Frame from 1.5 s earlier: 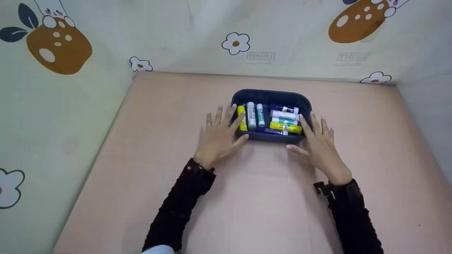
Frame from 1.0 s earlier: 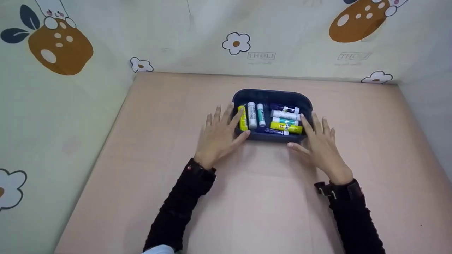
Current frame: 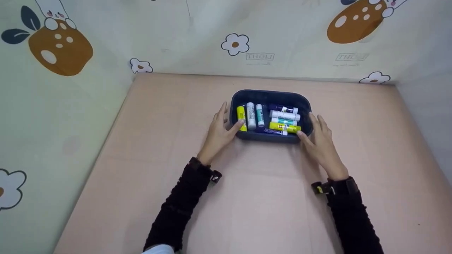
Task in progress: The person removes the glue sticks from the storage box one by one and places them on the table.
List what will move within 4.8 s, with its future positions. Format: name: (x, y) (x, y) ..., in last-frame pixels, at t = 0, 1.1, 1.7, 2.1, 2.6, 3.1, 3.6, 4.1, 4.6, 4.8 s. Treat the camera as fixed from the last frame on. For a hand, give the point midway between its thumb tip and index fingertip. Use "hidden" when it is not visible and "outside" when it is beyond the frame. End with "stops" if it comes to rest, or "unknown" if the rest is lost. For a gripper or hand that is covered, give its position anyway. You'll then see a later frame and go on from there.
dark blue storage box: (271, 116) (271, 117) (271, 121) (271, 125) (272, 132) (274, 139) stops
yellow glue stick: (242, 119) (242, 119) (242, 123) (241, 129) (241, 136) (241, 142) stops
white glue stick: (251, 116) (251, 116) (251, 120) (251, 124) (251, 132) (251, 137) stops
teal and white glue stick: (260, 116) (260, 116) (260, 120) (261, 125) (261, 131) (262, 137) stops
dark purple glue stick: (272, 132) (272, 132) (273, 139) (272, 144) (273, 152) (273, 160) stops
yellow glue stick: (285, 128) (285, 128) (286, 132) (286, 137) (287, 144) (288, 152) stops
teal and white glue stick: (284, 122) (284, 122) (285, 126) (285, 131) (286, 138) (287, 145) stops
left hand: (232, 113) (233, 123) (232, 130) (231, 128) (230, 134) (229, 144) (228, 151) (229, 152) (229, 144) (234, 140)
right hand: (302, 124) (304, 126) (304, 130) (304, 136) (303, 145) (305, 154) (305, 156) (309, 135) stops

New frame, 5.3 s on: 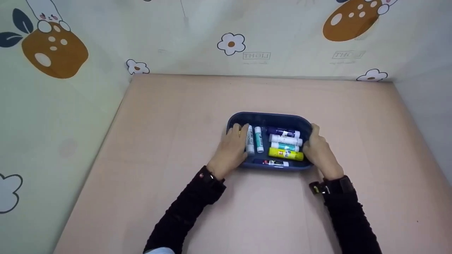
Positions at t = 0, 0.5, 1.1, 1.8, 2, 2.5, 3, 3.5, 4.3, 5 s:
yellow glue stick: hidden hidden hidden (242, 138) (236, 136) (210, 130) (195, 135) (193, 138) stops
left hand: (244, 140) (244, 141) (246, 145) (245, 136) (238, 132) (212, 125) (197, 130) (194, 134) (235, 128) (249, 136)

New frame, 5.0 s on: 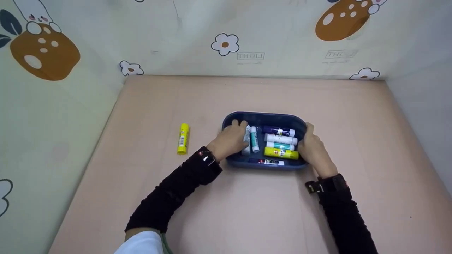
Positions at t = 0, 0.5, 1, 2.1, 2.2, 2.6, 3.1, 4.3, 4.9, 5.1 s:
white glue stick: (247, 139) (248, 138) (250, 137) (240, 127) (237, 124) (215, 122) (199, 134) (193, 141) stops
left hand: (244, 136) (250, 141) (250, 142) (238, 124) (233, 121) (207, 114) (192, 124) (193, 130) (218, 128) (232, 131)

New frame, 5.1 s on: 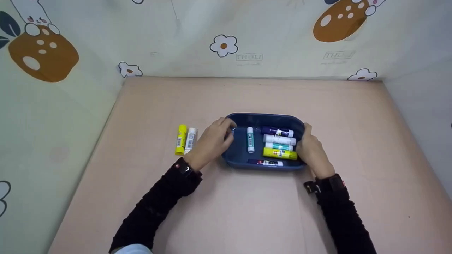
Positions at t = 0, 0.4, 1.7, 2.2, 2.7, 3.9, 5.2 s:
teal and white glue stick: (250, 140) (250, 140) (247, 136) (248, 127) (228, 120) (201, 138) (199, 141)
left hand: (231, 132) (242, 140) (251, 146) (252, 137) (231, 130) (200, 149) (257, 159)

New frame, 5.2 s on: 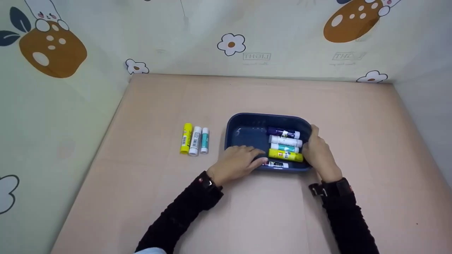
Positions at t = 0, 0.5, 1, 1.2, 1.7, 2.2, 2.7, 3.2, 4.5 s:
dark purple glue stick: (273, 164) (274, 165) (267, 164) (265, 165) (261, 164) (262, 161) (251, 155) (229, 136) (218, 138)
left hand: (263, 160) (266, 166) (262, 164) (262, 164) (261, 163) (260, 165) (250, 154) (224, 132) (216, 131)

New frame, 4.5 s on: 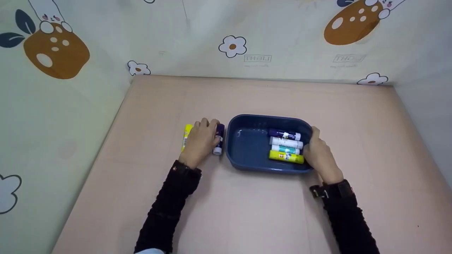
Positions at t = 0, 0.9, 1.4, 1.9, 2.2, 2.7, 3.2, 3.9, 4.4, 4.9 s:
yellow glue stick: (287, 157) (287, 157) (287, 157) (282, 160) (280, 158) (313, 141) (335, 151) stops
left hand: (217, 133) (212, 141) (216, 134) (228, 132) stops
right hand: (309, 138) (309, 136) (291, 141) (279, 161) (278, 161) (308, 141) (332, 150) (334, 138) (293, 146) (281, 157)

